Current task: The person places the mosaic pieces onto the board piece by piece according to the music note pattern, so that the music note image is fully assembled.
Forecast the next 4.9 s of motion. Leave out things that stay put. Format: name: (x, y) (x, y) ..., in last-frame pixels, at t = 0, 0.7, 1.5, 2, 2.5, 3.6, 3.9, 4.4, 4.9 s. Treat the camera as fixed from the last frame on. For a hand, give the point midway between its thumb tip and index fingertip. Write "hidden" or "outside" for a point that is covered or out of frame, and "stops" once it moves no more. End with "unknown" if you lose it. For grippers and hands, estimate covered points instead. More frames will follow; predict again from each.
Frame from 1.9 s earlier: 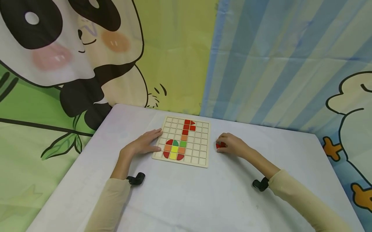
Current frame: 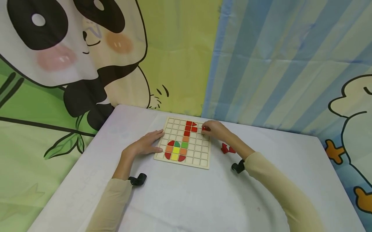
red square mosaic piece: (232, 150) (232, 150) (232, 150) (232, 150) (232, 150) (233, 149) (234, 144) (202, 136) (193, 134)
right hand: (200, 132) (196, 132) (198, 132) (209, 128) (229, 147) (230, 152) (230, 146) (199, 138) (190, 136)

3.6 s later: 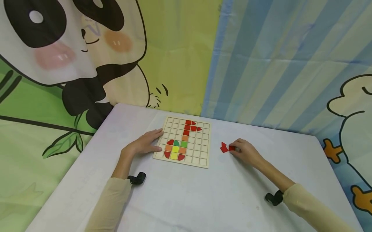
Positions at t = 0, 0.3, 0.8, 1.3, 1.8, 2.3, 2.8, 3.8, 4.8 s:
red square mosaic piece: (232, 148) (234, 143) (201, 135) (193, 133) stops
right hand: (229, 151) (230, 146) (199, 138) (190, 136) (189, 136) (189, 137) (192, 135) (225, 152) (221, 153)

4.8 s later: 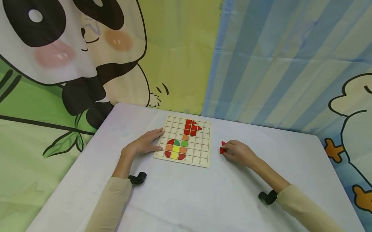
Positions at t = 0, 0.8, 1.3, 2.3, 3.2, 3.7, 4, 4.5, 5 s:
red square mosaic piece: (223, 151) (204, 135) (200, 134) stops
red triangular mosaic piece: (224, 144) (224, 144) (224, 144) (224, 144) (224, 143) (217, 137) (209, 134) (206, 134) (206, 135)
right hand: (222, 153) (202, 137) (197, 137) (208, 133) (221, 146) (212, 140) (204, 138) stops

